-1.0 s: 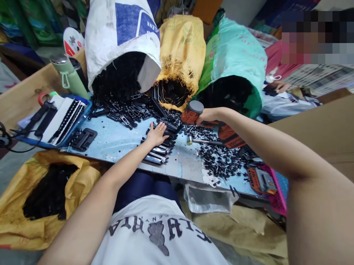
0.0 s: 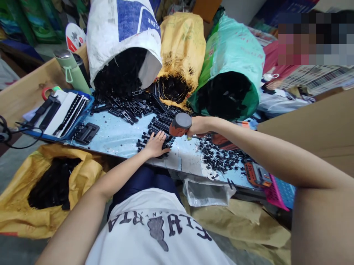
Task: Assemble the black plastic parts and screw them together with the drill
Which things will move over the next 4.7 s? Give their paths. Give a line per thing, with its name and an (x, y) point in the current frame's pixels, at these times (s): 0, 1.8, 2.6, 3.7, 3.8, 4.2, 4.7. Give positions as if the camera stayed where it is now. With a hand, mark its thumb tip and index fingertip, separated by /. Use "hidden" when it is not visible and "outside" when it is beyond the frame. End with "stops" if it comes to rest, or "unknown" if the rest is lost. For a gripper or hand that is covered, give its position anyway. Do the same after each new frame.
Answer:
orange and grey cordless drill: (196, 129) (251, 140) stops
large bunch of assembled black plastic parts: (157, 136) (157, 136) (156, 143) (61, 185) (48, 193) (25, 196) (25, 196)
small bunch of assembled black plastic parts: hidden hidden hidden (124, 165) (124, 165) (118, 159) (46, 211)
left hand: (170, 151)/(166, 137) (148, 149)/(146, 145) (148, 161)/(146, 167) (46, 186)/(53, 175) (38, 185)/(46, 175) (46, 178)/(31, 177) (93, 184)/(90, 178)
right hand: (188, 138)/(190, 137) (267, 148)/(285, 150) (162, 135)/(159, 125) (49, 190)/(56, 159) (40, 192)/(49, 163) (130, 160)/(131, 146) (71, 193)/(56, 193)

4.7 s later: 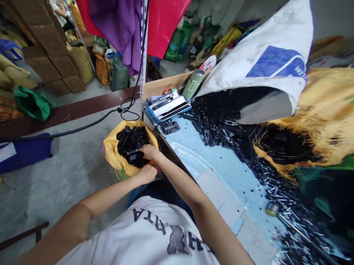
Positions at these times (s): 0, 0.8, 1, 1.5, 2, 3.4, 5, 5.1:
black plastic channel housing: hidden hidden hidden hidden (261, 143) (257, 220) (235, 199) (232, 195)
left hand: (154, 162)/(154, 157) (211, 118)/(206, 111) (207, 106)/(197, 103) (211, 122)/(207, 115) (216, 128)/(214, 126) (254, 205)/(259, 200) (232, 197)/(241, 201) (229, 194)/(237, 197)
right hand: (141, 155)/(135, 148) (211, 190)/(207, 184) (235, 210)/(236, 203) (233, 205)/(230, 202) (266, 149)/(267, 144) (269, 218)/(259, 202) outside outside

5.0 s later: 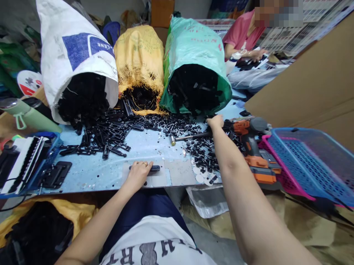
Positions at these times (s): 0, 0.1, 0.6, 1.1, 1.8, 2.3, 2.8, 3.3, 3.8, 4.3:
small metal mallet: (190, 137) (190, 137) (190, 137) (190, 137) (190, 137) (175, 125) (174, 128) stops
black plastic channel housing: (147, 168) (144, 167) (139, 169) (137, 171) (146, 165) stops
long black plastic arm: (208, 121) (216, 113) (160, 178) (155, 173) (169, 170) stops
long black plastic arm: hidden hidden hidden hidden hidden hidden (223, 131) (195, 134) (200, 134) (200, 134)
left hand: (145, 169)/(152, 163) (142, 169)/(149, 163) (153, 172)/(155, 164) (155, 178)/(152, 167) (165, 134)/(167, 135) (151, 134)/(155, 130) (123, 155)/(124, 152) (121, 163)/(121, 160) (129, 167)/(130, 165) (148, 167)/(147, 163)
right hand: (208, 119)/(217, 117) (209, 119)/(215, 119) (164, 181)/(166, 174) (158, 176)/(161, 171) (192, 155)/(199, 149) (176, 126)/(187, 123) (221, 133)/(228, 134) (194, 131)/(196, 129) (183, 138)/(186, 134) (170, 154)/(173, 163)

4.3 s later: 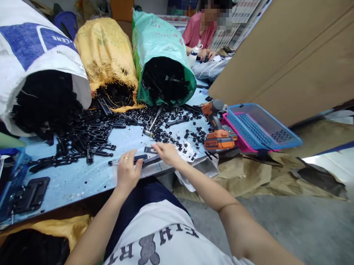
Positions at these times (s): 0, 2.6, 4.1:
left hand: (137, 159)/(135, 155) (141, 159)/(139, 155) (109, 171)/(112, 167)
right hand: (155, 142)/(159, 151) (217, 106)/(219, 101) (161, 150)/(156, 150)

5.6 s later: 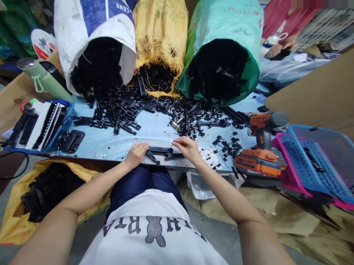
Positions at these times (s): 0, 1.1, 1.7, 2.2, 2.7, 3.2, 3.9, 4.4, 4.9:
black plastic channel housing: (159, 149) (162, 152) (158, 133) (148, 116) (145, 118) stops
long black plastic arm: (175, 156) (175, 157) (171, 134) hidden hidden hidden hidden hidden hidden
black plastic channel housing: (141, 86) (141, 86) (141, 86) (141, 85) (157, 120) (172, 150) (158, 139) (158, 139) (171, 155)
short black plastic link: hidden hidden hidden hidden hidden (145, 145) (150, 140) (150, 136) (152, 156)
left hand: (147, 150)/(151, 147) (166, 158)/(159, 154) (173, 140)/(167, 127) (149, 111)/(146, 105) (129, 96)/(129, 95) (143, 146)/(146, 145) (150, 143)/(152, 135) (150, 137)/(154, 132) (148, 154)/(146, 159)
right hand: (175, 143)/(175, 144) (178, 162)/(186, 158) (170, 127)/(167, 125) (140, 91)/(145, 88) (152, 123)/(151, 120) (171, 152)/(173, 141) (158, 145)/(155, 132) (157, 145)/(157, 130) (169, 161)/(166, 145)

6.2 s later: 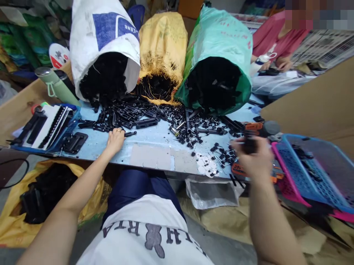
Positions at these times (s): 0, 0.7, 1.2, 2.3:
short black plastic link: (129, 134) (150, 147) (151, 146) (150, 142)
left hand: (126, 138)/(125, 135) (148, 146)/(146, 143) (155, 148)/(156, 142) (152, 144)/(154, 137)

